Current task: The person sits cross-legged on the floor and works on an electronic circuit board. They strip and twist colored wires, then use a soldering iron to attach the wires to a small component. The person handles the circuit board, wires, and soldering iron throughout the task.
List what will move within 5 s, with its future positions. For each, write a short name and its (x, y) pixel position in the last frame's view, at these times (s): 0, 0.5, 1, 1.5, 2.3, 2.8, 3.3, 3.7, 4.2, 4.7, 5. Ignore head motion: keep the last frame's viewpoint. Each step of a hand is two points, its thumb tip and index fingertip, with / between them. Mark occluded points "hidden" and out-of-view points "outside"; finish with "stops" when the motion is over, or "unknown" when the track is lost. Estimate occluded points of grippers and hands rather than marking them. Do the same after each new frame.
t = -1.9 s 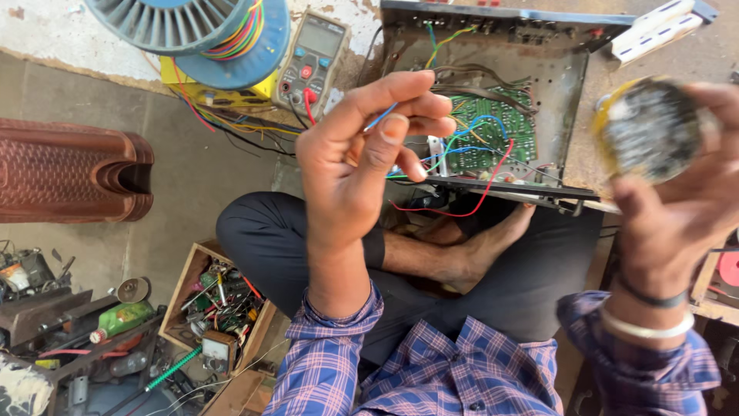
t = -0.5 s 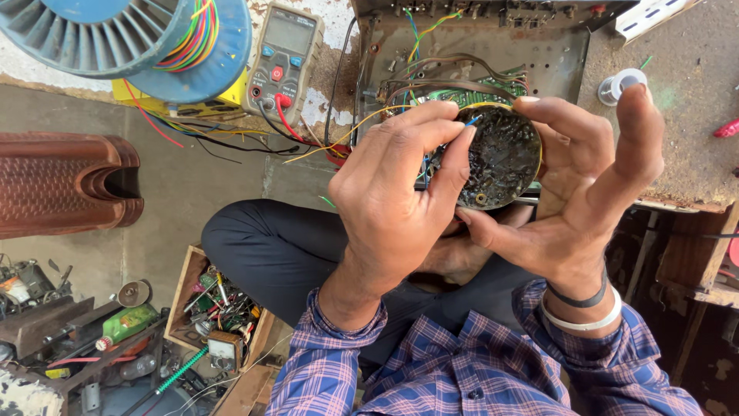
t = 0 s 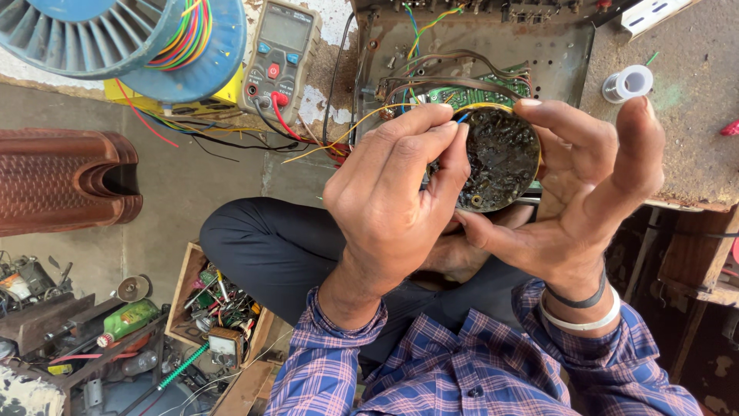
round yellow flux tin: (492, 158) (491, 159) (546, 136) (547, 128) (541, 137) (542, 145) (526, 153) (525, 153) (510, 164) (506, 169) (536, 154)
long blue wire: (461, 119) (463, 118) (405, 188) stops
yellow wire: (346, 133) (346, 133) (346, 133) (370, 119) (368, 189) (416, 220) (476, 155) (487, 132) (476, 133) (488, 134) (394, 131)
left hand: (460, 127)/(447, 125) (463, 129)/(449, 119) (294, 111)/(281, 94) (356, 138)/(348, 121) (309, 246)/(301, 218) (379, 281)/(378, 256) (459, 160)/(444, 147) (470, 145)/(456, 143) (464, 155)/(447, 152) (471, 161)/(455, 150) (347, 118)/(329, 117)
right hand: (453, 203)/(640, 108) (455, 206)/(641, 120) (499, 195)/(719, 114) (504, 192)/(717, 103) (500, 203)/(725, 88) (504, 205)/(724, 95) (488, 201)/(713, 115) (481, 206)/(705, 120) (468, 216)/(688, 133) (467, 217)/(683, 143) (494, 207)/(698, 137)

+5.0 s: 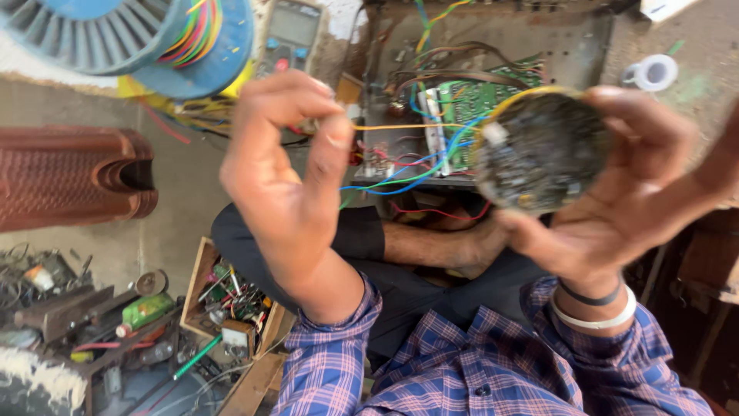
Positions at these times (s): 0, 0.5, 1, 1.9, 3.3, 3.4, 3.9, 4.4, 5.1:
round yellow flux tin: (543, 150) (561, 136) (568, 134) (569, 139) (592, 136) (589, 133) (586, 136) (588, 139) (572, 143)
left hand: (352, 114)/(334, 113) (329, 212)/(316, 170) (314, 193)/(313, 161) (352, 330)/(354, 273) (321, 212)/(298, 188) (341, 240)/(325, 214) (377, 195)/(359, 182) (364, 184)/(350, 175) (338, 188)/(327, 165)
right hand: (500, 204)/(708, 134) (520, 192)/(575, 128) (517, 199)/(610, 109) (521, 202)/(619, 108) (545, 205)/(625, 117) (550, 203)/(613, 126) (549, 208)/(608, 134) (559, 208)/(613, 141) (547, 208)/(585, 123)

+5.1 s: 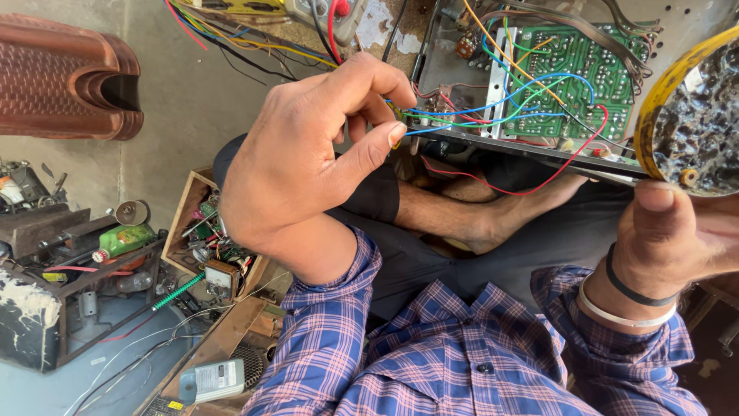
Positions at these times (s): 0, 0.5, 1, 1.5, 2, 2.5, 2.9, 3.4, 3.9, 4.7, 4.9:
round yellow flux tin: (699, 118) (700, 116) (717, 116) (709, 114) (702, 125) (714, 129) (680, 138) (688, 140) (723, 117) (716, 135) (690, 134)
long blue wire: (491, 105) (438, 98) (481, 97) (458, 81) (473, 151) stops
green wire: (485, 122) (485, 122) (485, 122) (485, 122) (485, 122) (485, 122) (485, 122) (433, 126) (440, 23) (621, 211) (554, 203)
left hand: (399, 129)/(392, 97) (367, 113)/(352, 47) (454, 109)/(452, 49) (400, 109)/(414, 62) (309, 33)/(321, 24) (364, 13)/(381, 1) (318, 60)/(327, 51) (369, 127)/(353, 94) (310, 34)/(252, 4) (459, 158)/(510, 87) (370, 158)/(415, 80)
right hand: (651, 190)/(710, 97) (649, 185)/(711, 111) (643, 191)/outside (645, 191)/outside (663, 189)/(713, 110) (676, 199)/(730, 123) (667, 216)/(666, 162) (671, 210)/(693, 142) (635, 192)/outside (582, 211)/outside (566, 211)/outside

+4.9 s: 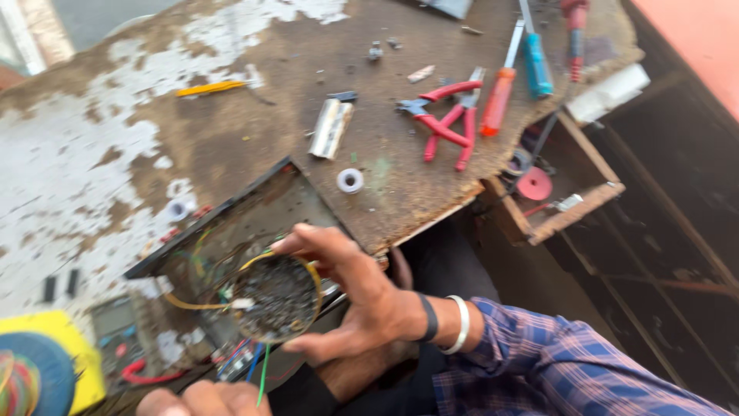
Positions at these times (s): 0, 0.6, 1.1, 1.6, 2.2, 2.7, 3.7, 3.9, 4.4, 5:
round yellow flux tin: (275, 297) (294, 288) (300, 287) (304, 278) (301, 289) (297, 293) (379, 164) (390, 160) (404, 143) (388, 160)
green wire: (263, 372) (221, 350) (200, 333) (203, 319) (245, 300) (238, 300) (160, 359) (150, 373) (199, 290) (192, 291)
left hand: outside/(180, 374) (176, 400)/(142, 379) (228, 349)/(210, 352) (254, 310)/(221, 311) (258, 302)/(202, 307) (251, 298)/(199, 303) (161, 364)/(124, 373) (150, 370)/(109, 374) (189, 305)/(195, 291) (185, 307)/(179, 285)
right hand: (299, 350)/(309, 228) (316, 341)/(326, 223) (319, 338)/(334, 216) (323, 314)/(331, 209) (330, 325)/(320, 236) (328, 328)/(314, 244) (391, 193)/(390, 163) (398, 182)/(398, 166) (425, 184)/(434, 155) (400, 194)/(408, 150)

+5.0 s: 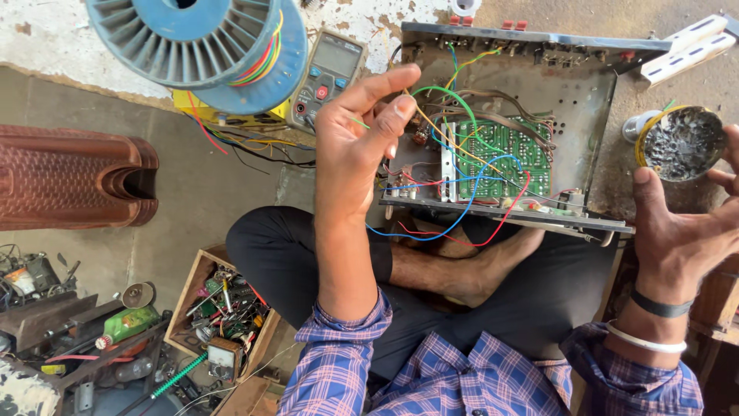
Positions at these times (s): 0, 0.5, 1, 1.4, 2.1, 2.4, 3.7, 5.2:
round yellow flux tin: (681, 143) (682, 145) (671, 151) (666, 140) (670, 166) (666, 161) (642, 214) hidden
yellow wire: (439, 131) (439, 131) (385, 111) (408, 108) (440, 95) (414, 87) (571, 202) (480, 153)
green wire: (450, 94) (443, 109) (417, 143) (428, 123) (403, 108) stops
blue spool of colored wire: (208, 46) (208, 46) (208, 46) (208, 46) (208, 46) (208, 46) (208, 46) outside
left hand: (408, 100)/(409, 73) (419, 107)/(404, 97) (390, 133)/(359, 82) (391, 149)/(368, 115) (449, 55)/(411, 22) (431, 71)/(409, 66) (540, 206)/(525, 188) (468, 177)/(459, 160)
right hand: (642, 186)/(720, 155) (636, 183)/(717, 154) (632, 183)/outside (631, 182)/(701, 150) (635, 187)/outside (633, 185)/outside (605, 253)/outside outside

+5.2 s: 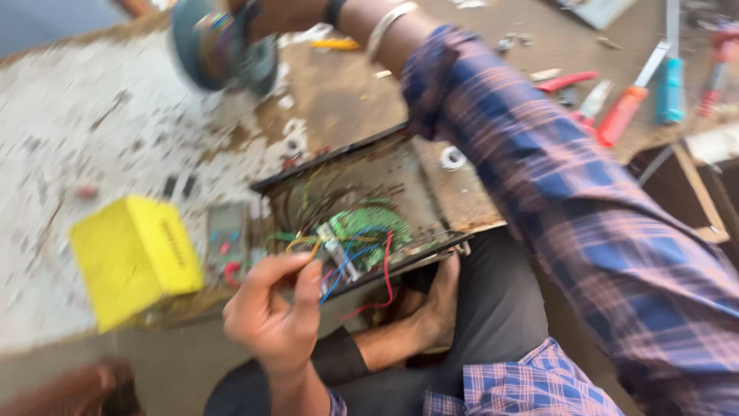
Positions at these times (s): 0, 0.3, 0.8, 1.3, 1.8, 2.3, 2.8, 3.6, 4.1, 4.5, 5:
yellow wire: (306, 243) (289, 241) (281, 234) (359, 180) (410, 199) (411, 213) (421, 231) (433, 206) (332, 223) (328, 228) (276, 251)
blue spool of colored wire: (225, 49) (182, 38) (227, 70) (227, 70) (227, 70) (227, 70) (227, 70) (227, 70) hidden hidden hidden
wooden drawer: (681, 196) (681, 196) (681, 196) (623, 204) (631, 173) (728, 152) (728, 152) hidden hidden hidden hidden
left hand: (313, 260)/(300, 254) (288, 265)/(271, 259) (281, 260)/(264, 252) (357, 197)/(342, 197) (401, 216)/(389, 213) (403, 230)/(391, 226) (414, 242)/(402, 235) (419, 224)/(413, 224) (332, 244)/(322, 242) (325, 242)/(318, 240) (271, 269)/(266, 267)
right hand: (266, 47)/(262, 24) outside/(202, 3) (421, 71)/(410, 41) (688, 232)/(683, 226) (671, 163)/(671, 163) (679, 171)/(707, 172) (550, 174)/(542, 164) (506, 170)/(508, 159) (497, 178)/(504, 163) (501, 188)/(512, 169) (509, 230)/(530, 201)

